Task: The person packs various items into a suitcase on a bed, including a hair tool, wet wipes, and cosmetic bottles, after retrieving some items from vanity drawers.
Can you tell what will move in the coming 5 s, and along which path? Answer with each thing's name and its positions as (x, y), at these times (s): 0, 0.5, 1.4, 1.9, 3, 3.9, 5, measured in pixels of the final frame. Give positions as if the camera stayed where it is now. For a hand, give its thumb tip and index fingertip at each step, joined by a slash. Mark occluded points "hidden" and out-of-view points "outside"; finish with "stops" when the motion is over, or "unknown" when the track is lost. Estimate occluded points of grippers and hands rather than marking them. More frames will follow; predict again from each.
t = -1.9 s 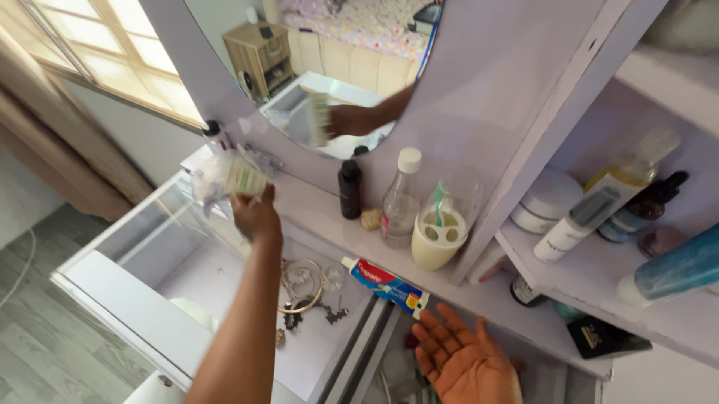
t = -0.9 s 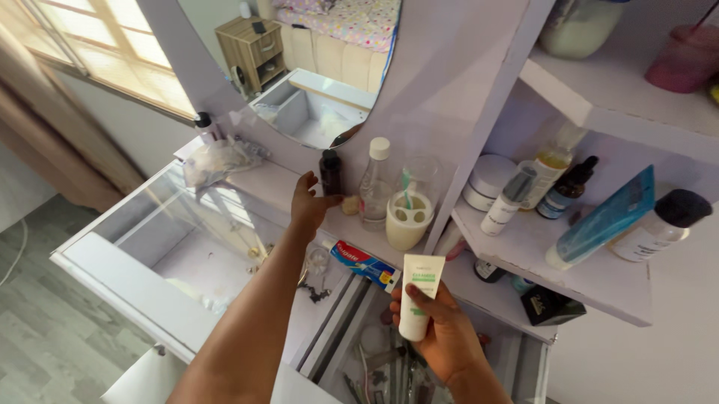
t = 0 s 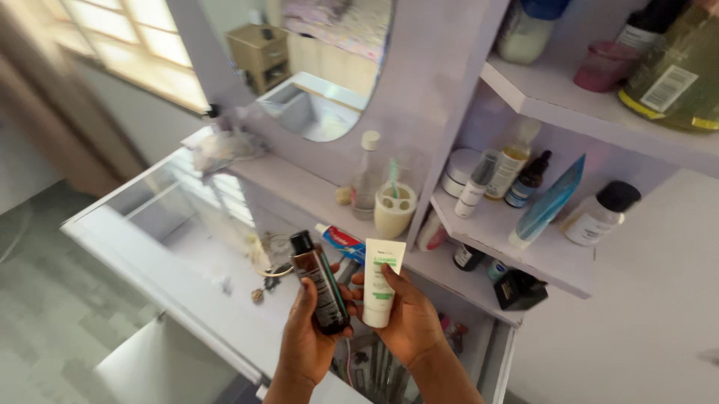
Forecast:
white cream tube with green label: (381, 282) outside hidden hidden hidden hidden hidden
dark brown bottle with black cap: (319, 284) outside hidden hidden hidden hidden hidden
left hand: (301, 280)/(333, 265) outside unknown
right hand: (389, 266)/(375, 262) outside unknown

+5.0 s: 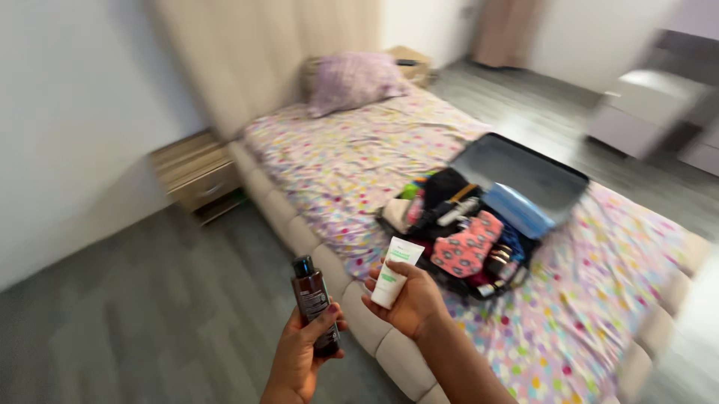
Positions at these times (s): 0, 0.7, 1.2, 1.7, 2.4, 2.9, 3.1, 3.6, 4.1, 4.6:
white cream tube with green label: (395, 272) (439, 233) (459, 220) (453, 241) (479, 214) stops
dark brown bottle with black cap: (315, 306) (387, 228) (396, 196) (416, 206) (427, 218) (453, 211) (445, 214) (427, 199) (442, 194) (425, 191)
left hand: (332, 308)/(330, 304) (400, 225)/(396, 227) (410, 189)/(409, 187) (422, 205)/(418, 204) (442, 214)/(436, 212) (465, 205)/(461, 206) (457, 207)/(453, 210) (436, 196)/(430, 185) (439, 198)/(447, 183) (400, 188)/(406, 186)
right hand: (392, 266)/(383, 266) (438, 228)/(432, 224) (460, 214)/(463, 215) (450, 236)/(457, 244) (472, 215)/(486, 220) (473, 206)/(489, 194) (469, 213)/(487, 199) (471, 232)/(488, 236) (453, 228)/(474, 220) (465, 231)/(473, 240)

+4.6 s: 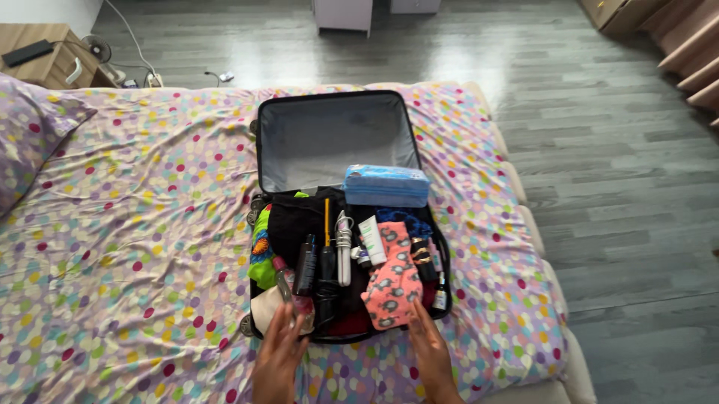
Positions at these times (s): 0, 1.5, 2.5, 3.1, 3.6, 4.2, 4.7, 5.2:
left hand: (285, 336)/(282, 312) outside outside outside outside outside outside outside
right hand: (414, 317)/(416, 301) outside outside outside outside outside outside outside

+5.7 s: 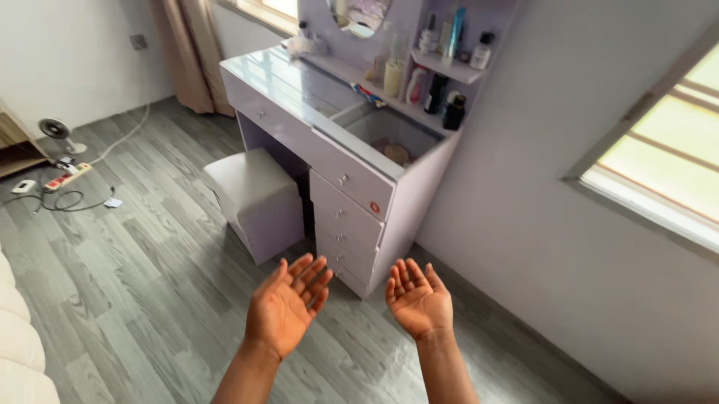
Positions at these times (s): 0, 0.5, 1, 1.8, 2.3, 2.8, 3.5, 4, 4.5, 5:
lilac vanity drawer: (351, 176) (351, 176) (364, 168) (349, 170) (339, 169) stops
black makeup pencil with gold tips: hidden hidden hidden (321, 136) (321, 136) (321, 136) (319, 149) (333, 107) (330, 99) (328, 87)
left hand: (282, 263)/(308, 259) (281, 183)/(301, 184) (294, 156)/(310, 160) (289, 128)/(303, 134) (270, 131)/(285, 135) (265, 130)/(281, 132) (279, 127)/(291, 131) (287, 122)/(299, 125) (321, 143)/(324, 144) (322, 113)/(326, 117)
right hand: (428, 266)/(410, 263) (398, 218)/(389, 221) (385, 180)/(398, 181) (359, 209)/(372, 205) (347, 214)/(357, 208) (344, 157)/(341, 159) (319, 179)/(323, 181) (330, 140)/(331, 133) (326, 131)/(327, 131) (323, 121)/(319, 121)

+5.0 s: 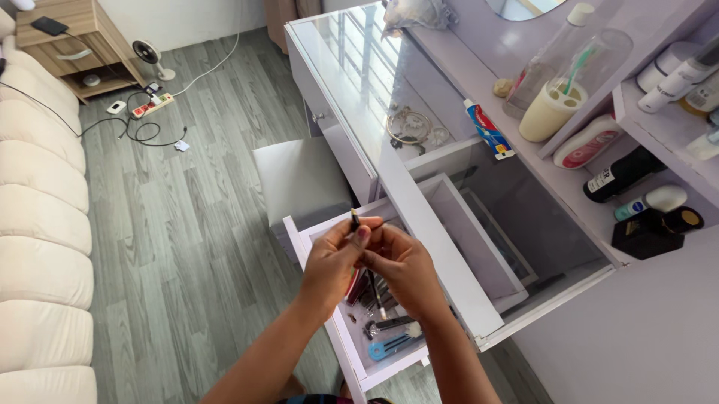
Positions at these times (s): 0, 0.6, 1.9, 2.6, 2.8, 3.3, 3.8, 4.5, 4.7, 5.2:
black makeup pencil with gold tips: (366, 260) (352, 243) (324, 239) (297, 237) (315, 235) (330, 248) (351, 267) (318, 256) (320, 255) (296, 270)
dark red lip gloss with black cap: (357, 288) (357, 288) (357, 288) (357, 288) (373, 265) (375, 224) (376, 266) (318, 249) (320, 251) (294, 257)
left hand: (366, 227)/(377, 220) (328, 208)/(353, 210) (313, 219)/(325, 220) (288, 224)/(305, 225) (307, 223)/(322, 224) (319, 226)/(334, 227) (347, 243)/(365, 247) (316, 227)/(329, 236) (319, 230)/(332, 243) (316, 260)/(327, 257)
right hand: (361, 249)/(356, 239) (359, 252)/(356, 246) (381, 253)/(385, 248) (364, 251)/(371, 245) (367, 247)/(378, 248) (400, 232)/(404, 222) (388, 224)/(392, 217) (372, 311)/(389, 285) (362, 310)/(379, 283) (376, 237)/(361, 252)

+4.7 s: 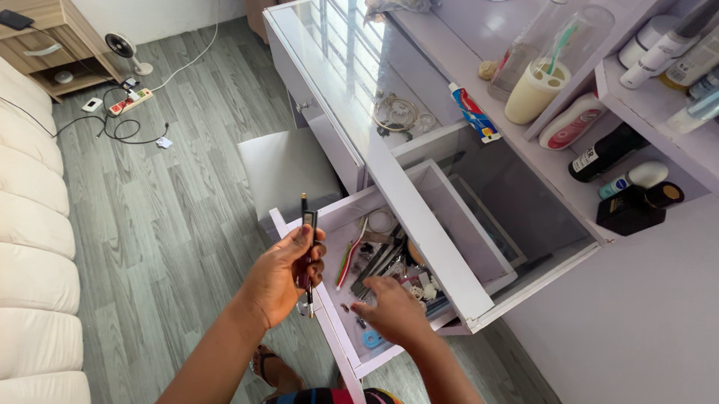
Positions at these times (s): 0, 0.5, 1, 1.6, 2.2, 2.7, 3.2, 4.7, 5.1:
black makeup pencil with gold tips: (308, 254) (287, 270) (251, 245) (311, 259) (256, 244) (305, 268) (266, 257) (320, 273) (277, 261)
dark red lip gloss with black cap: (307, 249) (283, 257) (250, 239) (313, 247) (247, 226) (303, 243) (253, 236) (318, 241) (269, 232)
pinkish-brown lip gloss tube: (385, 288) (385, 288) (385, 288) (385, 288) (385, 288) hidden hidden (334, 243) (287, 237)
left hand: (306, 228)/(320, 241) (304, 259)/(316, 255) (277, 262)/(281, 230) (334, 274)/(333, 229) (276, 220)/(275, 228) (326, 253)/(326, 252) (284, 239)/(283, 240) (346, 241)/(338, 245) (289, 225)/(289, 233)
right hand: (353, 306)/(369, 279) (364, 233)/(350, 249) (378, 277)/(368, 237) (327, 250)/(326, 257) (394, 241)/(388, 228) (333, 248)/(330, 252) (376, 289)/(383, 288) (334, 264)/(348, 255) (366, 252)/(366, 240)

